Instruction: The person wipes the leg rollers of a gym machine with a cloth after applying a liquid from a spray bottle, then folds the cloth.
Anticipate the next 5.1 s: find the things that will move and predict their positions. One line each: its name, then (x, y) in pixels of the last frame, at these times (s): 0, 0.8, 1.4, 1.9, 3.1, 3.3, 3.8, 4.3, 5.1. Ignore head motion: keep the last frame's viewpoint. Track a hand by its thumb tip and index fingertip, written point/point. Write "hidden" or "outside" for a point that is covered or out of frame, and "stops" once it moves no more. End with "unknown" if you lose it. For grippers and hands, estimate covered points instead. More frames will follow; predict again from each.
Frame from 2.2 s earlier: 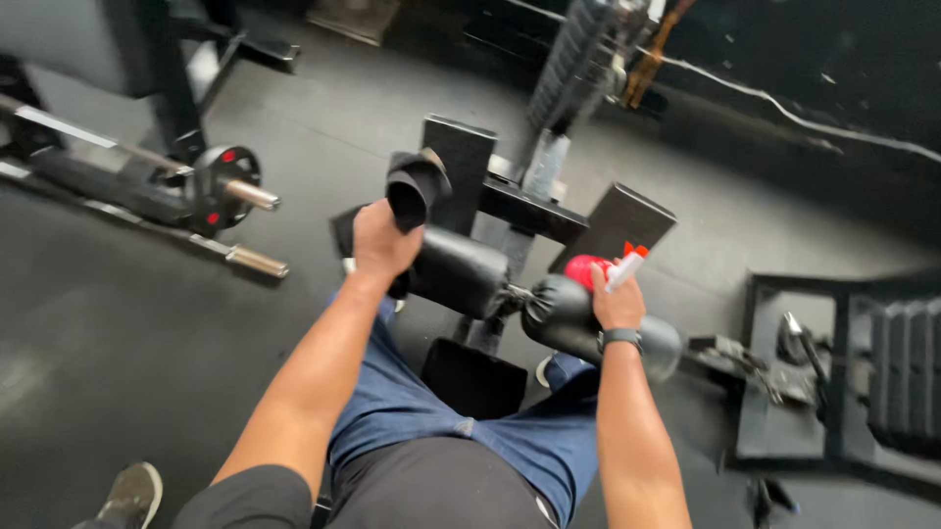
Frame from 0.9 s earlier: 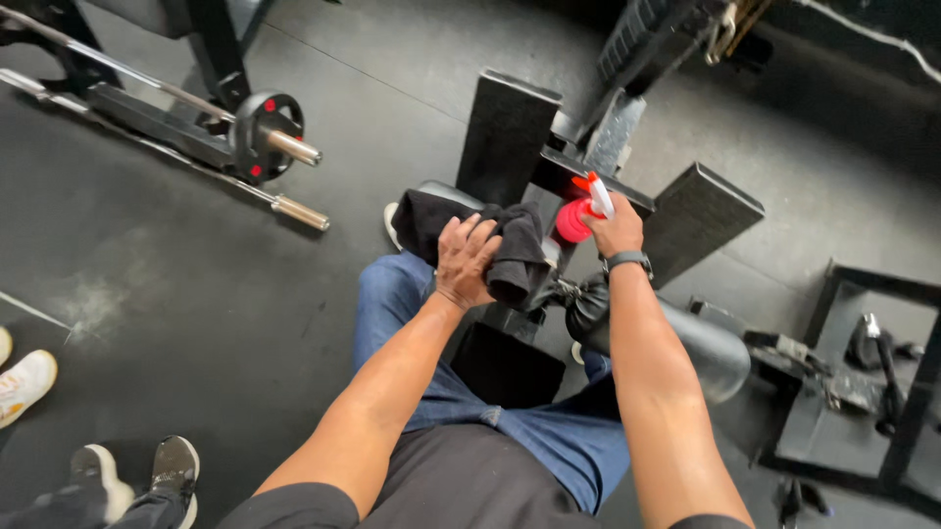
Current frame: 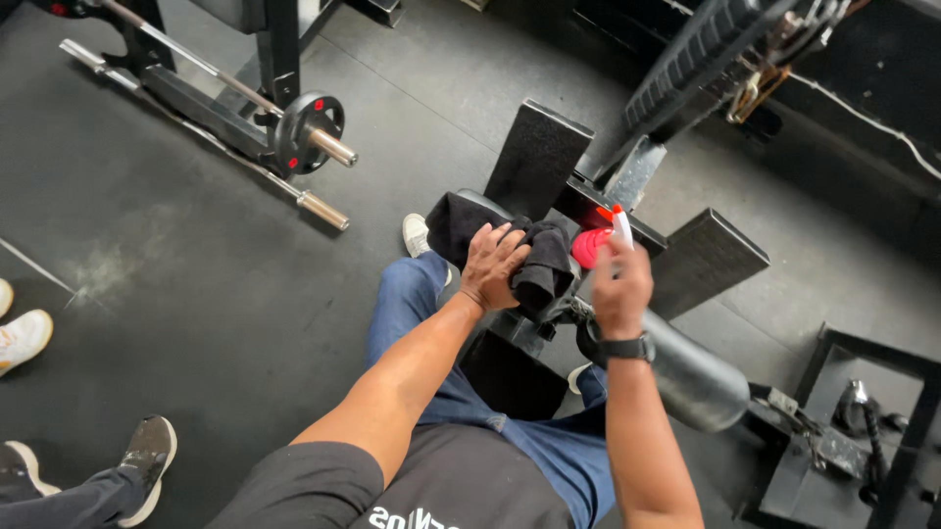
black cloth: (507, 247) (516, 250) (518, 249) (515, 251) (518, 248) (520, 249) (518, 249) (526, 275) (509, 264)
left hand: (542, 288)/(541, 247) (530, 290)/(542, 248) (529, 288)/(543, 250) (526, 290)/(540, 250) (529, 285)/(544, 244) (532, 284)/(544, 245) (529, 288)/(543, 246) (528, 318)/(550, 273) (511, 309)/(535, 253)
right hand: (605, 252)/(611, 240) (545, 297)/(558, 267) (544, 298)/(558, 267) (544, 297)/(557, 266) (545, 292)/(560, 260) (544, 292)/(560, 260) (545, 295)/(559, 262) (550, 298)/(562, 259) (551, 300)/(559, 262)

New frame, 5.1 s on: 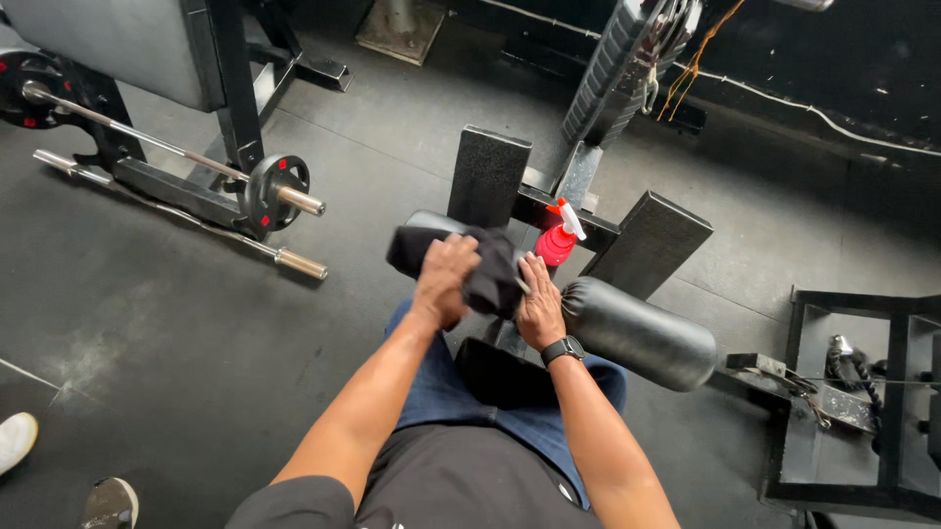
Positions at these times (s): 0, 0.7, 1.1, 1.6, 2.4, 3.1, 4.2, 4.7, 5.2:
black cloth: (470, 264) (430, 233) (432, 238) (442, 249) (456, 256) (456, 251) (456, 251) (467, 263) (471, 272)
left hand: (481, 306)/(491, 249) (483, 244)/(466, 228) (460, 264)/(447, 224) (475, 270)/(470, 255) (480, 288)/(487, 267) (495, 283)/(479, 253) (497, 282)/(481, 252) (505, 302)/(491, 261) (502, 319)/(492, 279)
right hand: (515, 291)/(516, 254) (506, 277)/(518, 246) (510, 276)/(518, 246) (518, 275)/(518, 246) (508, 274)/(518, 242) (500, 268)/(519, 238) (502, 264)/(518, 236) (507, 263)/(519, 236) (516, 263)/(520, 238)

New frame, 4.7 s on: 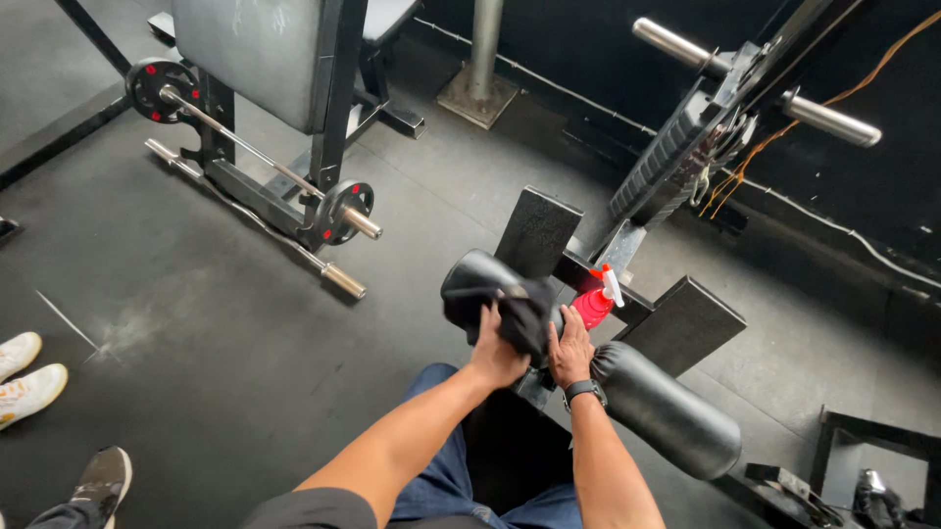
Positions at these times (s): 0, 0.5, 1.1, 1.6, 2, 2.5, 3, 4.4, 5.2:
black cloth: (512, 312) (513, 321) (550, 310) (548, 291) (532, 285) (531, 292) (545, 284) (502, 320) (532, 345)
left hand: (541, 354)/(534, 314) (535, 370)/(531, 331) (564, 342)/(566, 296) (563, 326)/(551, 316) (564, 316)/(550, 297) (566, 333)/(556, 300) (572, 316)/(564, 304) (521, 309)/(517, 311) (532, 376)/(540, 327)
right hand: (547, 319)/(561, 297) (556, 321)/(562, 299) (549, 341)/(548, 351) (557, 322)/(563, 305) (553, 327)/(565, 302) (552, 326)/(564, 301) (557, 327)/(567, 305) (548, 331)/(563, 304) (550, 334)/(558, 303)

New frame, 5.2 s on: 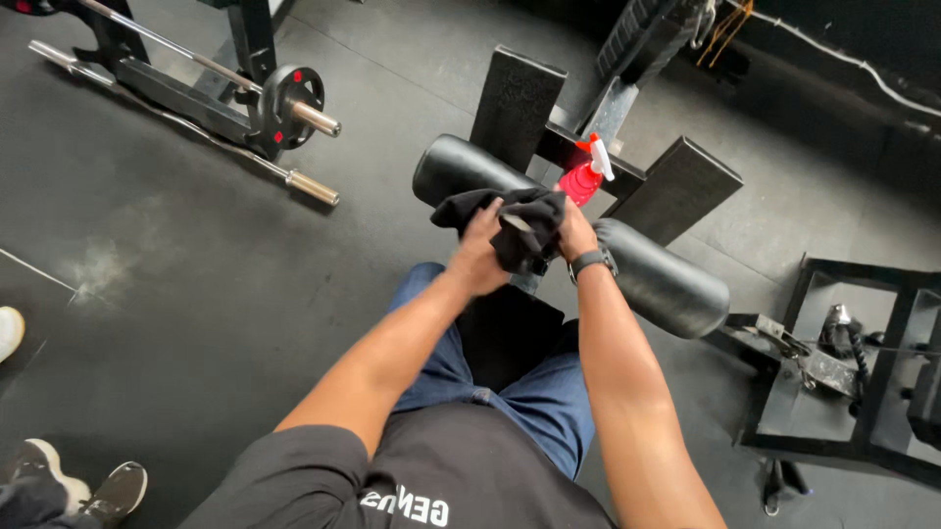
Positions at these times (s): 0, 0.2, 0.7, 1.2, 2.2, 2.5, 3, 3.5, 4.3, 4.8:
black cloth: (510, 222) (447, 146) (476, 121) (479, 142) (524, 173) (524, 171) (517, 161) (506, 170) (514, 170) (500, 171)
left hand: (513, 255)/(517, 201) (477, 177)/(464, 123) (527, 150)/(498, 142) (541, 163)/(522, 143) (550, 220)/(550, 173) (550, 211)/(545, 176) (547, 198)/(549, 167) (541, 215)/(543, 179) (547, 215)/(546, 167) (537, 219)/(529, 182)
right hand: (530, 208)/(536, 172) (520, 228)/(539, 192) (512, 262)/(534, 205) (510, 266)/(530, 208) (525, 260)/(539, 212) (667, 238)/(682, 232) (665, 244)/(682, 237) (675, 242)/(684, 237) (670, 254)/(673, 247) (675, 246)/(678, 238)

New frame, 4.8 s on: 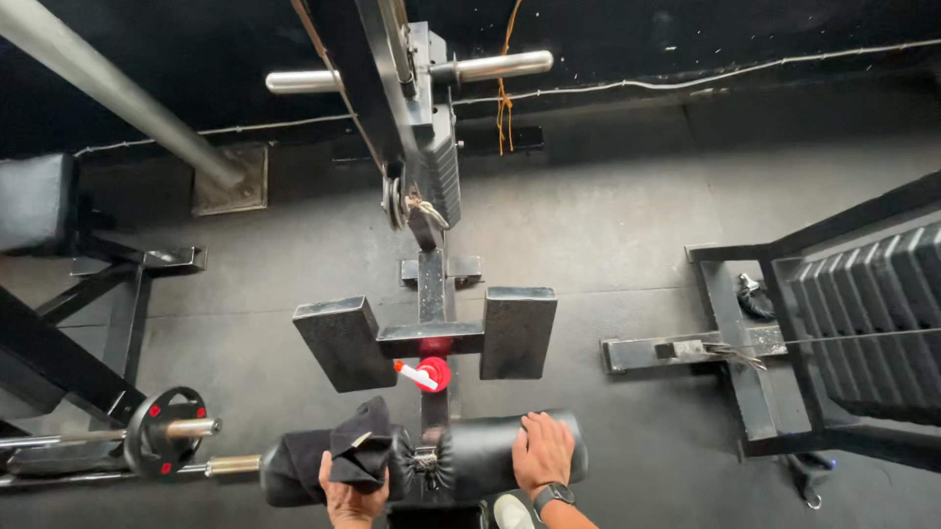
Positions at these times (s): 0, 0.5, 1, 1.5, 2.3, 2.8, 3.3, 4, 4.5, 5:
black cloth: (343, 448) (343, 451) (347, 455) (347, 447) (401, 474) (361, 455) (336, 449) (287, 448) (282, 462) (328, 452)
left hand: (398, 467)/(377, 433) (393, 460)/(378, 430) (387, 460)/(373, 442) (391, 460)/(372, 427) (425, 503)/(418, 487) (394, 478)/(386, 475) (379, 477)/(366, 471) (321, 459)/(306, 433) (315, 477)/(313, 448) (360, 479)/(349, 460)
right hand: (519, 433)/(521, 415) (514, 429)/(518, 414) (518, 436)/(523, 422) (521, 440)/(523, 431) (497, 465)/(528, 430) (497, 467)/(530, 432) (495, 465)/(530, 432) (496, 445)/(529, 442) (507, 425)/(530, 436) (504, 434)/(526, 428)

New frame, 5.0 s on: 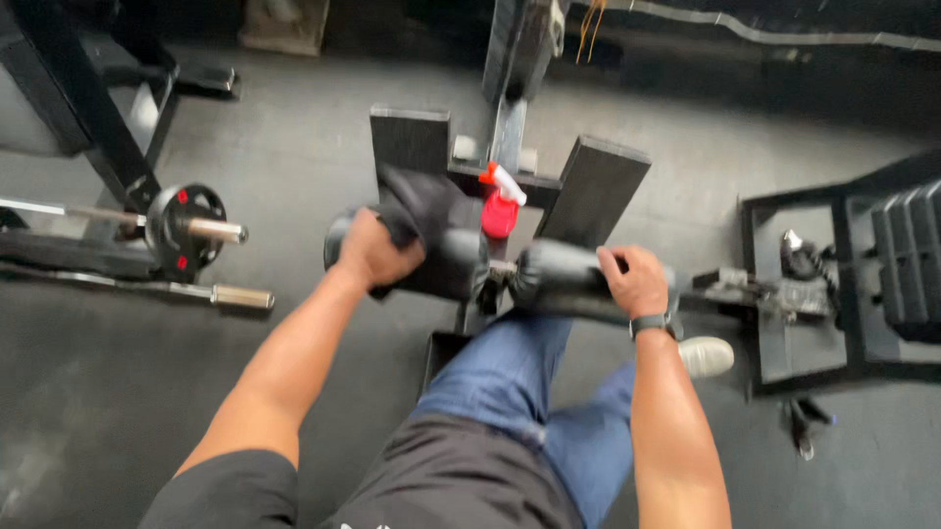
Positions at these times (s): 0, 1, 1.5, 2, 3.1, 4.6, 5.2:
black cloth: (412, 210) (438, 234) (347, 205) (416, 194) (420, 207) (489, 230) (485, 235)
left hand: (441, 244)/(428, 230) (446, 259)/(432, 250) (374, 207)/(360, 220) (432, 227)/(411, 222) (425, 233)/(411, 206) (488, 255)/(469, 236) (482, 260)/(474, 235)
right hand: (589, 249)/(605, 258) (592, 256)/(612, 251) (420, 261)/(460, 212) (438, 341)/(451, 280) (439, 316)/(457, 259) (443, 333)/(461, 272) (441, 338)/(458, 276)

